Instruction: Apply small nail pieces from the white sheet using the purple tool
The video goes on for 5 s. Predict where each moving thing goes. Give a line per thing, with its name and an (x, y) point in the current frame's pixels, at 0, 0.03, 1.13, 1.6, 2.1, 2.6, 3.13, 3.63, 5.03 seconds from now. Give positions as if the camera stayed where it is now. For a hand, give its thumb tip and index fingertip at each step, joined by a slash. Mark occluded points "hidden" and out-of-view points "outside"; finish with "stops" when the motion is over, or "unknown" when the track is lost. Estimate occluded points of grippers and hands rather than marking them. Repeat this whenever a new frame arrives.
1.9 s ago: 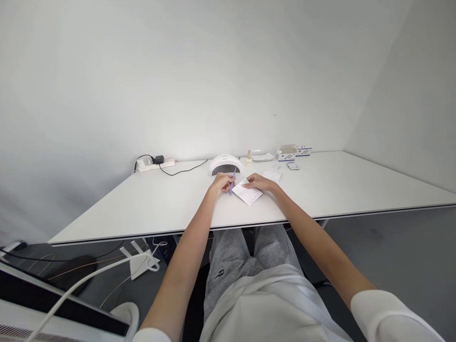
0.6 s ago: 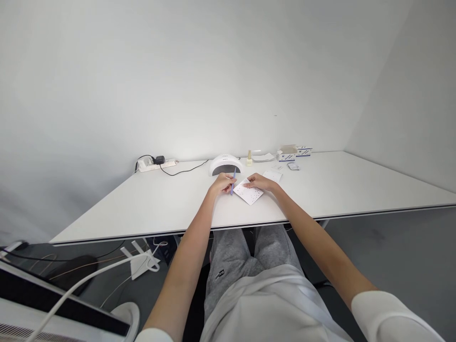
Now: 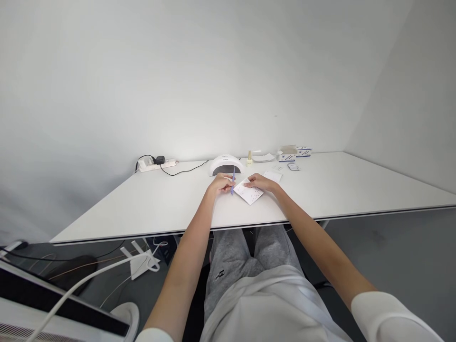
purple tweezers: (233, 182) (233, 182) (231, 180) (226, 178) (225, 174) (233, 177) (235, 179) (237, 178) (233, 178)
white nail sticker sheet: (249, 193) (249, 193) (247, 192) (246, 192) (249, 189) (252, 183) (254, 183) (248, 186) (247, 184)
left hand: (236, 185)/(235, 180) (236, 185)/(235, 180) (233, 182)/(231, 177) (229, 179)/(227, 174) (228, 178)/(227, 172) (231, 178)/(232, 182) (235, 179)/(232, 183) stops
right hand: (243, 188)/(248, 188) (244, 188)/(248, 188) (243, 186)/(245, 188) (243, 186)/(249, 188) (246, 183)/(245, 181) (255, 177)/(251, 174) (256, 177)/(252, 175) (249, 180)/(248, 179) (248, 176)/(248, 176)

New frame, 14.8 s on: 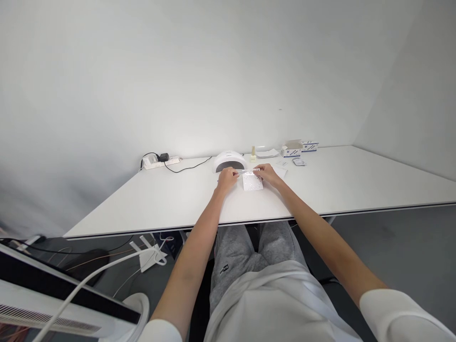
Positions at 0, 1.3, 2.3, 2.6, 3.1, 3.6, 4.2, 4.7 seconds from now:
small pale yellow nail tip: (256, 169) (256, 170) (256, 171) (256, 171) (257, 173) hidden hidden (262, 160)
right hand: (255, 173)/(253, 172) (254, 174)/(252, 173) (254, 174)/(253, 173) (255, 175)/(253, 174) (254, 178)/(252, 175) (248, 184)/(251, 178) (251, 176)/(252, 174) (258, 162)/(258, 164)

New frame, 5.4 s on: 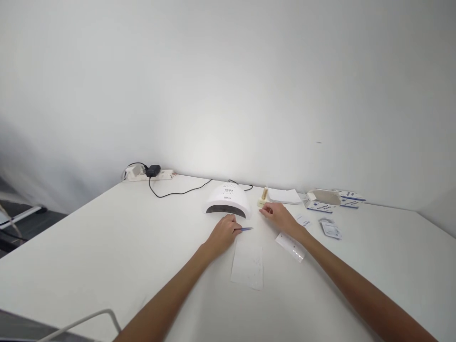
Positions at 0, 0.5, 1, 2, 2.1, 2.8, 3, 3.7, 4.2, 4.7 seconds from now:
white nail sticker sheet: (247, 266) (247, 266) (247, 266) (248, 263) (248, 259) (251, 243) (251, 243) (249, 242) (253, 238) (261, 246)
left hand: (242, 227)/(241, 239) (240, 229)/(242, 237) (241, 229)/(243, 236) (240, 226)/(242, 227) (240, 225)/(244, 224) (249, 233)/(246, 229) (251, 239)/(245, 239) (249, 238)/(244, 238) (254, 233)/(248, 236) (262, 246)/(251, 243)
right hand: (262, 210)/(266, 217) (272, 233)/(258, 219) (275, 224)/(267, 218) (254, 261)/(257, 249) (254, 252)/(257, 246) (259, 236)/(260, 233) (259, 236)/(261, 236) (258, 234)/(262, 247) (264, 225)/(267, 241) (266, 224)/(273, 242)

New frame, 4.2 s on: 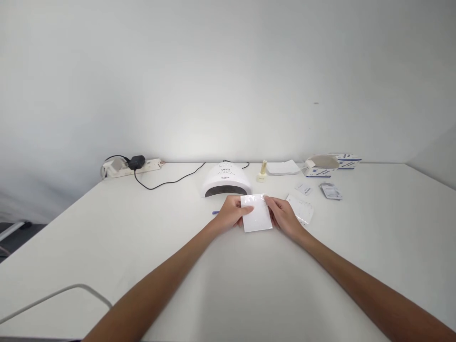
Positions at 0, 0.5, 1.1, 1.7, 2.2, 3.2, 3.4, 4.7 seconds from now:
white nail sticker sheet: (256, 213) (265, 219) (262, 219) (257, 215) (257, 215) (257, 216) (272, 208) (283, 207)
left hand: (256, 208)/(250, 211) (265, 219)/(254, 218) (260, 219)/(254, 218) (251, 207)/(253, 202) (254, 216)/(260, 210) (256, 218)/(257, 213) unknown
right hand: (266, 198)/(270, 214) (267, 197)/(277, 213) (264, 206)/(271, 218) (268, 205)/(272, 219) (267, 205)/(272, 219) (268, 208)/(279, 221) (282, 200)/(293, 211) (289, 203)/(282, 195)

